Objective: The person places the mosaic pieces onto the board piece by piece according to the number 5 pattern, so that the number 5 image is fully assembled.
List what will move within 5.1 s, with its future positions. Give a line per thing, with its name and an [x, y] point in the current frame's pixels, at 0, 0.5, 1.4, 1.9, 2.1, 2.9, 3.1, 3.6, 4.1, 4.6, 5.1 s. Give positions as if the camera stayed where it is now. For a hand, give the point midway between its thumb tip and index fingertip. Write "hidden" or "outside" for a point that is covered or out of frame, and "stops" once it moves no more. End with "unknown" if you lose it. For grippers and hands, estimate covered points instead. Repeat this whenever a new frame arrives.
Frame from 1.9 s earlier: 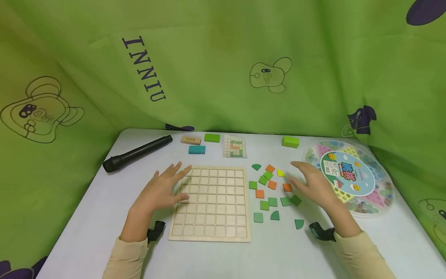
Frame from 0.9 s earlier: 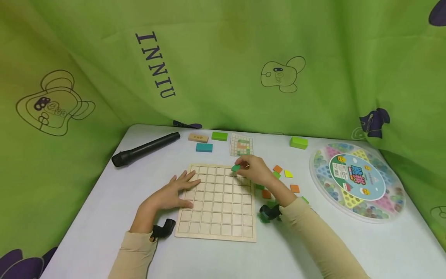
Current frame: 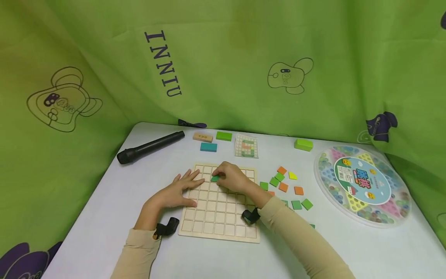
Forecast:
orange square tile: hidden hidden [284, 188] [238, 182] [220, 183] [214, 186] stops
orange square tile: [271, 195] [271, 195] [271, 195] [271, 195] [271, 195] [271, 195] [271, 195] [271, 195] [268, 192] [220, 193] [212, 195]
right hand: [213, 180] [243, 174] [284, 188] [238, 183] [219, 184] [219, 184] [238, 182] [271, 195] [267, 195] [220, 195] [212, 197]

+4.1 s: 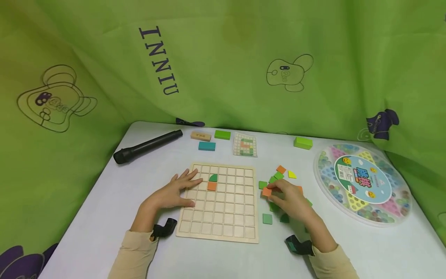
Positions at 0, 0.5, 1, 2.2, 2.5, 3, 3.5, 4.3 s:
orange square tile: [267, 192] [218, 193] [210, 196] stops
orange square tile: [281, 169] [281, 169] [281, 169] [281, 169] [282, 169] [277, 168] [231, 189] [221, 197]
right hand: [266, 195] [218, 195] [210, 198] [283, 167] [283, 169] [278, 170] [233, 191] [221, 200]

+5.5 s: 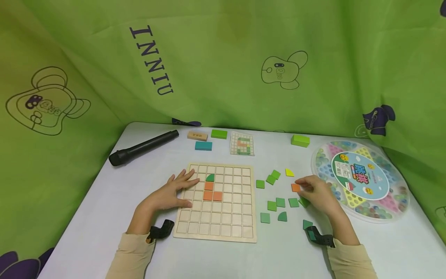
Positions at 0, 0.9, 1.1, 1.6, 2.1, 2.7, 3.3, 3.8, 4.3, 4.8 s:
orange square tile: [295, 188] [232, 196] [227, 197] stops
green square tile: [275, 174] [275, 174] [275, 174] [275, 174] [275, 174] [274, 173] [248, 173] [219, 177] stops
right hand: [298, 188] [234, 197] [228, 198] [231, 195] [273, 172] [275, 174] [248, 174] [218, 178] [219, 178] [261, 175]

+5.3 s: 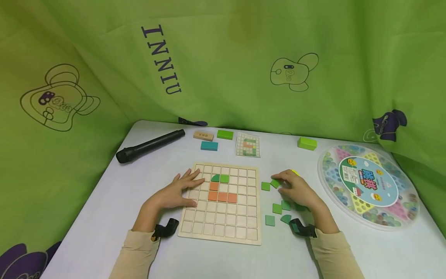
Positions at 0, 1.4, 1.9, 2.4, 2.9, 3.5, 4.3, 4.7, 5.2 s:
green square tile: [275, 184] [233, 179] stops
green square tile: [266, 186] [266, 186] [266, 186] [266, 186] [261, 183] [242, 180] stops
yellow quarter-circle tile: [295, 172] [295, 172] [295, 172] [295, 172] [295, 172] [295, 172] [295, 172] [294, 173] [276, 183]
right hand: [275, 184] [233, 180] [233, 180] [264, 183] [261, 184] [242, 182] [290, 169] [294, 174] [278, 182]

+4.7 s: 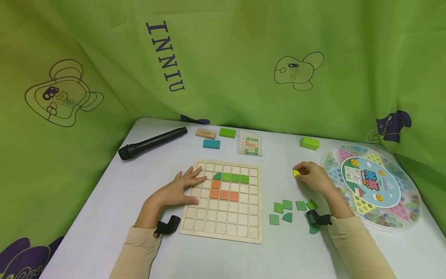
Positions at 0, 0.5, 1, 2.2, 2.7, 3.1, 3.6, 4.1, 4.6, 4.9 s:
yellow quarter-circle tile: [296, 173] [279, 182] [243, 196] stops
green square tile: [311, 205] [311, 205] [311, 205] [311, 205] [311, 204] [280, 204] [244, 208] stops
right hand: [296, 173] [281, 181] [243, 196] [307, 199] [311, 206] [280, 208] [242, 210] [243, 210] [292, 203] [302, 206]

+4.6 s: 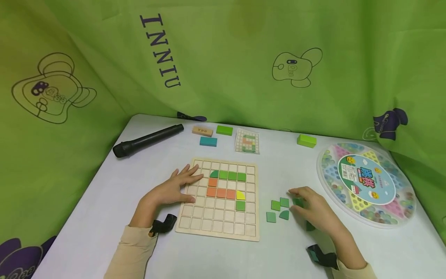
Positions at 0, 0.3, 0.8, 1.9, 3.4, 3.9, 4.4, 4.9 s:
teal-green square tile: [298, 202] [298, 202] [254, 215] [240, 216] stops
dark green quarter-circle tile: [309, 226] [309, 226] [309, 226] [309, 226] [258, 225] [239, 228] stops
right hand: [289, 201] [299, 204] [254, 217] [252, 217] [257, 228] [237, 231] [247, 222] [288, 202]

